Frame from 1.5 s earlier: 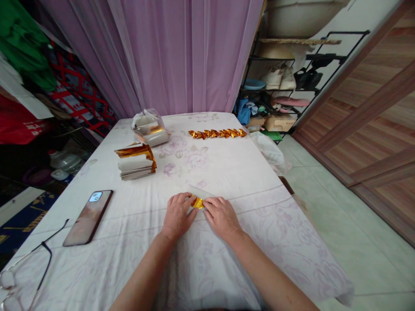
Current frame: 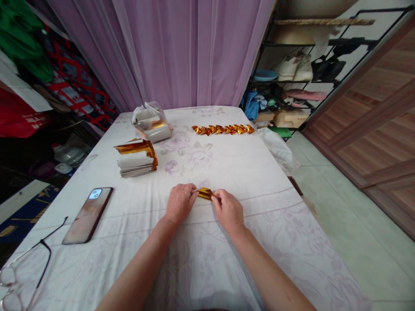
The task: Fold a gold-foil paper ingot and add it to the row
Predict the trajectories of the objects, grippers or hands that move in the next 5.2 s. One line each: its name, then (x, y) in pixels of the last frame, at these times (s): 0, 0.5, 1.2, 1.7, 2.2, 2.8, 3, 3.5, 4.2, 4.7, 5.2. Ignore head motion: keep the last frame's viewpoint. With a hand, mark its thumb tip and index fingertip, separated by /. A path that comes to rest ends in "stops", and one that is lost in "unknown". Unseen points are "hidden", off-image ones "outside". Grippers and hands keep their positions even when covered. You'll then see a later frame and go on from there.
left hand: (196, 192)/(196, 191) (198, 193)/(195, 192) (196, 199)/(200, 194) (197, 196)/(199, 193) (196, 197)/(199, 197) (191, 198)/(194, 198) (191, 200)/(194, 197) (189, 201)/(193, 198) (192, 201)/(192, 200) (195, 202)/(194, 204) (196, 203)/(195, 204)
right hand: (215, 195)/(214, 197) (215, 196)/(214, 199) (213, 200)/(210, 198) (214, 199)/(210, 197) (217, 196)/(212, 198) (213, 199)/(208, 198) (214, 201)/(209, 198) (212, 202)/(206, 200) (213, 202)/(207, 200) (212, 202)/(206, 192) (212, 203)/(204, 193)

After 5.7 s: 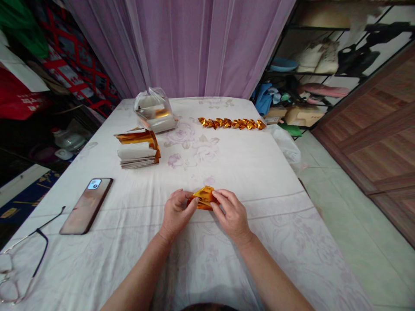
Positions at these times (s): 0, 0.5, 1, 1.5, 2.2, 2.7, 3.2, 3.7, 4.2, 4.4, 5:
left hand: (196, 198)/(195, 200) (196, 198)/(196, 197) (194, 196)/(194, 189) (192, 191)/(189, 187) (195, 182)/(196, 174) (198, 201)/(200, 202) (192, 206)/(195, 211) (193, 207)/(195, 212) (193, 210)/(196, 212) stops
right hand: (214, 202)/(210, 190) (213, 203)/(207, 193) (216, 202)/(208, 198) (224, 196)/(215, 191) (223, 199)/(216, 195) (224, 205)/(209, 193) (207, 210)/(201, 210) (202, 213)/(201, 213) (202, 207)/(201, 211) stops

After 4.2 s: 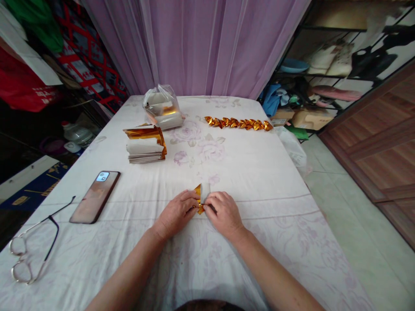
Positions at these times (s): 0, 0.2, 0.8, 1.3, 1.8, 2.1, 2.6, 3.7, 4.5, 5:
left hand: (197, 207)/(200, 208) (199, 208)/(200, 208) (197, 209)/(200, 209) (199, 209)/(200, 209) (197, 210)/(199, 208) (195, 209)/(199, 208) (192, 202)/(197, 203) (198, 213)/(198, 208) (196, 207)/(198, 205) (204, 218)/(207, 211)
right hand: (206, 204)/(205, 208) (206, 204)/(205, 207) (206, 203)/(205, 206) (204, 205)/(204, 204) (212, 198)/(208, 199) (214, 187)/(207, 184) (214, 190)/(209, 185) (219, 204)/(210, 201) (215, 205)/(212, 207) (214, 209)/(210, 209)

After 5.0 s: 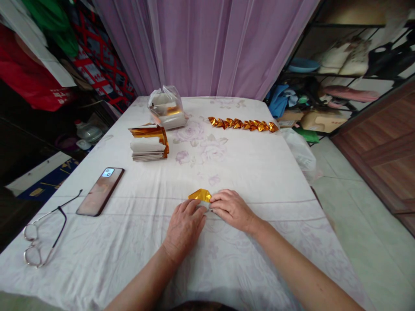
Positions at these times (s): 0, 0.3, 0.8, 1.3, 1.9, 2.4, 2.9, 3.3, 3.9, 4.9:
left hand: (203, 217)/(206, 210) (203, 219)/(208, 209) (207, 210)/(208, 212) (203, 211)/(205, 206) (202, 211)/(207, 210) (202, 213)/(208, 212) (199, 216)/(208, 211) (196, 212)/(207, 210) (201, 208)/(207, 205) (193, 204)/(196, 206)
right hand: (212, 209)/(209, 209) (211, 205)/(210, 207) (210, 206)/(211, 209) (208, 203)/(211, 205) (208, 203)/(211, 203) (210, 202)/(211, 204) (212, 202)/(211, 203) (214, 201)/(212, 205) (210, 207)/(205, 202) (209, 206)/(211, 208)

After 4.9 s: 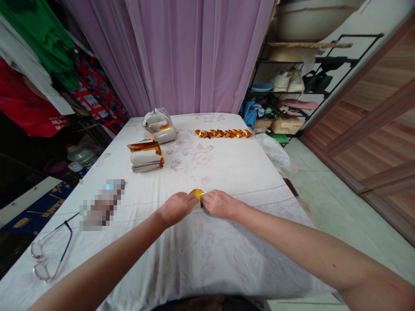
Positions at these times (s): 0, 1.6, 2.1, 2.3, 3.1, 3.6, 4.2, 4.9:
gold-foil paper sheet: (197, 197) (199, 187) (200, 185) (200, 186) (200, 190) stops
left hand: (190, 203)/(193, 206) (190, 191)/(191, 192) (190, 190)/(194, 190) (192, 191)/(194, 191) (193, 195)/(194, 194) (192, 192)/(192, 195) (194, 189)/(190, 193) (193, 188)/(197, 188)
right hand: (204, 204)/(206, 205) (204, 194)/(203, 195) (208, 189)/(203, 185) (208, 189)/(206, 186) (208, 194)/(207, 195) (209, 193)/(209, 196) (212, 192)/(212, 196) (211, 195)/(206, 191)

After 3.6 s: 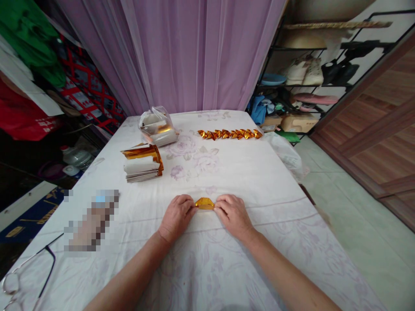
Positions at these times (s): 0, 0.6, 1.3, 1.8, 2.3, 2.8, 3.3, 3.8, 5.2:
gold-foil paper sheet: (204, 204) (206, 204) (206, 202) (206, 199) (207, 198) (203, 189) (205, 192) stops
left hand: (195, 206)/(195, 209) (198, 201)/(193, 206) (197, 201)/(201, 199) (195, 205)/(202, 198) (196, 199)/(200, 195) (196, 186)/(195, 189) (197, 189)/(195, 192) stops
right hand: (215, 207)/(215, 210) (218, 206)/(219, 210) (218, 209)/(212, 205) (217, 206)/(214, 204) (221, 198)/(217, 200) (208, 189)/(207, 187) (206, 190)/(204, 192) (206, 190)/(203, 192) (210, 191)/(207, 193)

